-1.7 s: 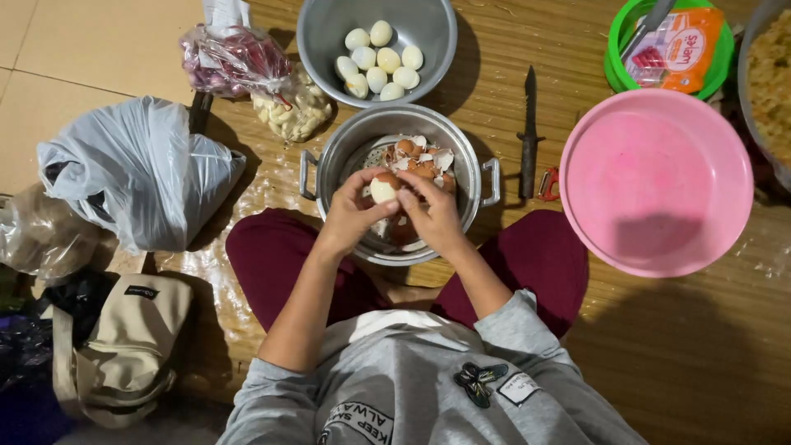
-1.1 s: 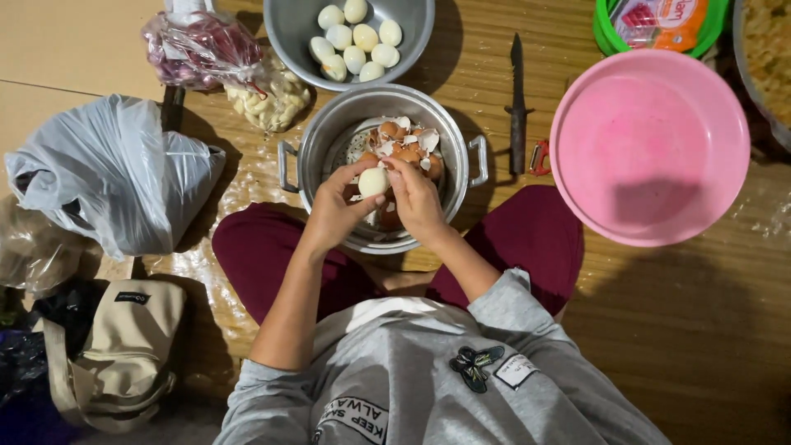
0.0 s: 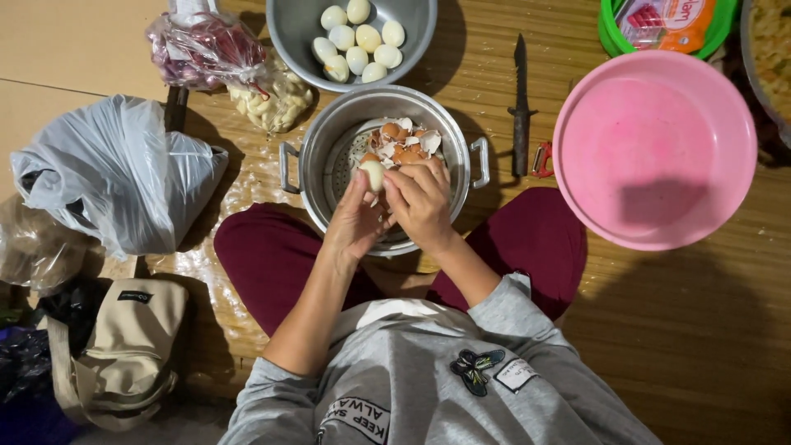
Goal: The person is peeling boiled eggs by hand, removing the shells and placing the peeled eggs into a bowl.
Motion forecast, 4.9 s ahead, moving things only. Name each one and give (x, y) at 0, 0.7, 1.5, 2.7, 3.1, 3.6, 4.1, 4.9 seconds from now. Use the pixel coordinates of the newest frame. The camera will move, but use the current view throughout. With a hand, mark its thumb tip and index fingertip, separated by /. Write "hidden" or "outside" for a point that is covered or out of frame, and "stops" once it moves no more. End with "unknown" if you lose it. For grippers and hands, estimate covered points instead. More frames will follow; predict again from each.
boiled egg: (371, 172) (364, 171) (391, 172) hidden (348, 75) stops
boiled egg: hidden hidden hidden (350, 178) (350, 178) (335, 169) (319, 207) (316, 223)
left hand: (358, 170)/(372, 169) (385, 185)/(356, 157) (406, 200)/(344, 136) (342, 78)/(341, 25) (327, 150)/(320, 119) (297, 153)/(285, 132) (283, 164)/(260, 131) (281, 159)/(256, 130)
right hand: (384, 176)/(386, 172) (386, 178)/(381, 172) (409, 156)/(391, 157) (419, 191)/(401, 194) (386, 143)/(374, 138) (348, 187)/(348, 163) (342, 227)/(334, 200) (336, 242)/(349, 209)

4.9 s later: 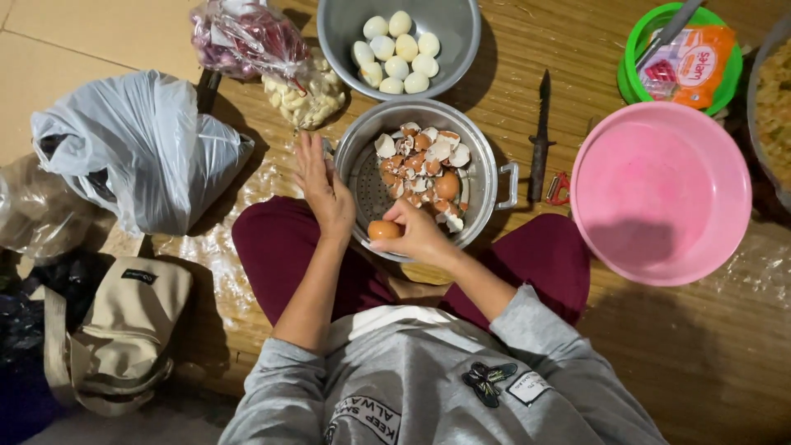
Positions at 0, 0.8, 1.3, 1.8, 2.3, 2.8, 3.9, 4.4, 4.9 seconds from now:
boiled egg: (384, 230) (432, 185) (449, 189) (456, 190) (459, 193) (448, 192) (457, 200) (447, 193) (442, 199)
left hand: (330, 162)/(316, 131) (370, 189)/(358, 151) (429, 213)/(413, 165) (435, 213)/(419, 166) (433, 211)/(428, 174) (435, 207)/(421, 168) (432, 213)/(430, 174) (429, 209)/(411, 164) (426, 210)/(407, 170)
right hand: (372, 250)/(385, 219) (426, 190)/(417, 172) (420, 204)/(431, 174) (425, 196)/(430, 176) (430, 192)/(423, 173) (440, 193)/(431, 175) (427, 203)/(424, 179) (434, 196)/(428, 184) (413, 205)/(414, 178)

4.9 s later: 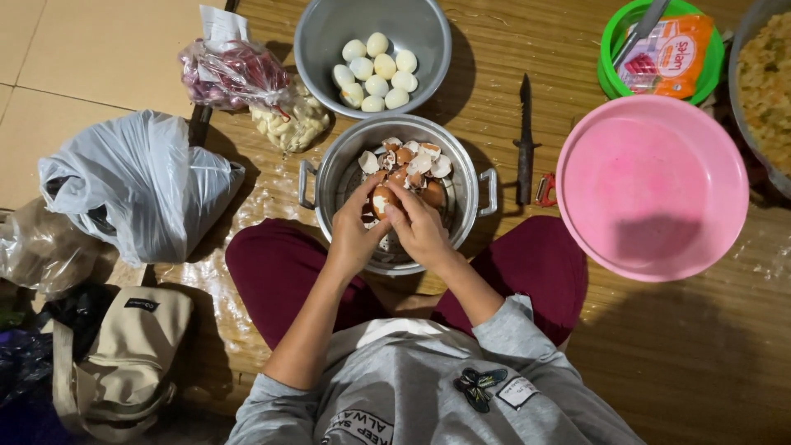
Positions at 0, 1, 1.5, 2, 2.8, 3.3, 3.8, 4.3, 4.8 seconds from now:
boiled egg: (383, 201) (383, 204) (388, 208) (391, 211) (386, 200) (388, 212) (383, 206) (386, 210) (381, 219)
left hand: (398, 215)/(377, 176) (386, 217)/(378, 185) (393, 225)/(384, 188) (390, 226)/(383, 193) (392, 216)/(378, 180) (379, 224)/(384, 189) (395, 223)/(384, 186) (390, 226)/(386, 188) (386, 240)/(384, 200)
right hand: (387, 211)/(386, 184) (408, 208)/(401, 189) (395, 198)/(384, 184) (408, 195)/(397, 189) (393, 202)/(391, 179) (416, 189)/(406, 178) (409, 194)/(397, 183) (399, 205)/(390, 191) (389, 224)/(395, 216)

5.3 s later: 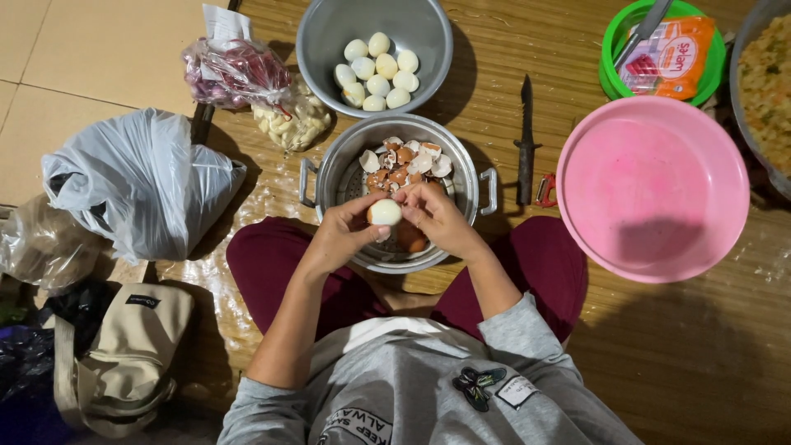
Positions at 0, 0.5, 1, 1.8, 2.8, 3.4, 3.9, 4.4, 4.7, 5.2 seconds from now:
left hand: (391, 231)/(385, 193) (381, 211)/(379, 192) (377, 216)/(386, 199) (383, 217)/(380, 179) (396, 220)/(387, 187) stops
right hand: (402, 210)/(410, 211) (396, 199)/(385, 183) (406, 194)/(392, 190) (390, 204)/(385, 184) (417, 182)/(412, 179) (380, 208)/(382, 196) (415, 184)/(416, 187) (387, 204)/(384, 196) (396, 199)/(398, 198) (400, 194)/(399, 194)

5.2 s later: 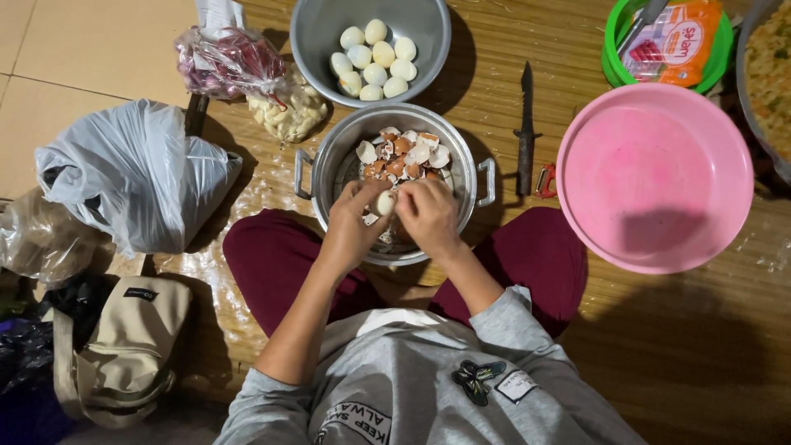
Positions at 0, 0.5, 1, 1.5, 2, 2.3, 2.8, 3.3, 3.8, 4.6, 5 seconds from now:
boiled egg: (384, 201) (380, 199) (387, 200) (379, 202) (378, 194) (378, 196) (381, 199) (363, 182) (385, 188) stops
left hand: (390, 213)/(392, 185) (386, 216)/(389, 182) (392, 216)/(392, 183) (383, 218)/(387, 186) (394, 212)/(380, 179) (393, 212)/(384, 177) (396, 217)/(386, 183) (343, 175)/(371, 178) (368, 184)/(388, 189) (364, 184)/(367, 164) (364, 186)/(368, 166)
right hand: (400, 188)/(399, 188) (392, 198)/(387, 192) (414, 183)/(415, 188) (390, 197)/(385, 195) (420, 196)/(409, 175) (392, 201)/(385, 179) (407, 185)/(401, 177) (405, 188)/(409, 168) (395, 189)/(396, 184) (409, 192)/(416, 179) (405, 188)/(395, 185)

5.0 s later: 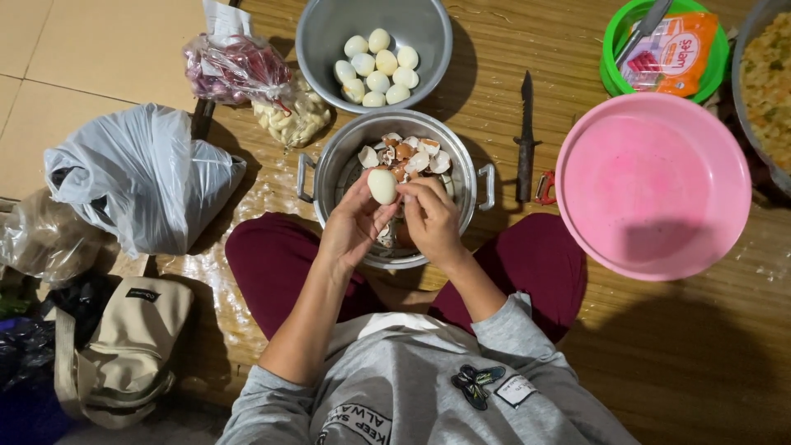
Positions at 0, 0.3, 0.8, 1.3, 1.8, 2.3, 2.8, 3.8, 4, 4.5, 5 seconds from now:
boiled egg: (382, 185) (380, 191) (368, 160) (348, 114) (328, 66) stops
boiled egg: (407, 236) (407, 236) (407, 236) (407, 236) (398, 219) (387, 198) (391, 181) (385, 191) stops
left hand: (365, 188)/(369, 169) (375, 193)/(362, 172) (373, 171)/(332, 117) (380, 64)/(359, 56) (330, 164)/(344, 131) (312, 182)/(289, 136) (313, 190)/(302, 146) (393, 207)/(378, 171) (395, 211)/(379, 173) (388, 206)/(374, 168) (389, 207)/(379, 172)
right hand: (406, 190)/(396, 187) (407, 187)/(401, 183) (403, 208)/(404, 199) (427, 169)/(428, 161) (399, 237)/(400, 225) (378, 200)/(383, 179) (400, 168)/(399, 169) (381, 198)/(379, 173) (384, 195)/(382, 172) (409, 187)/(409, 174) (384, 196)/(379, 173)

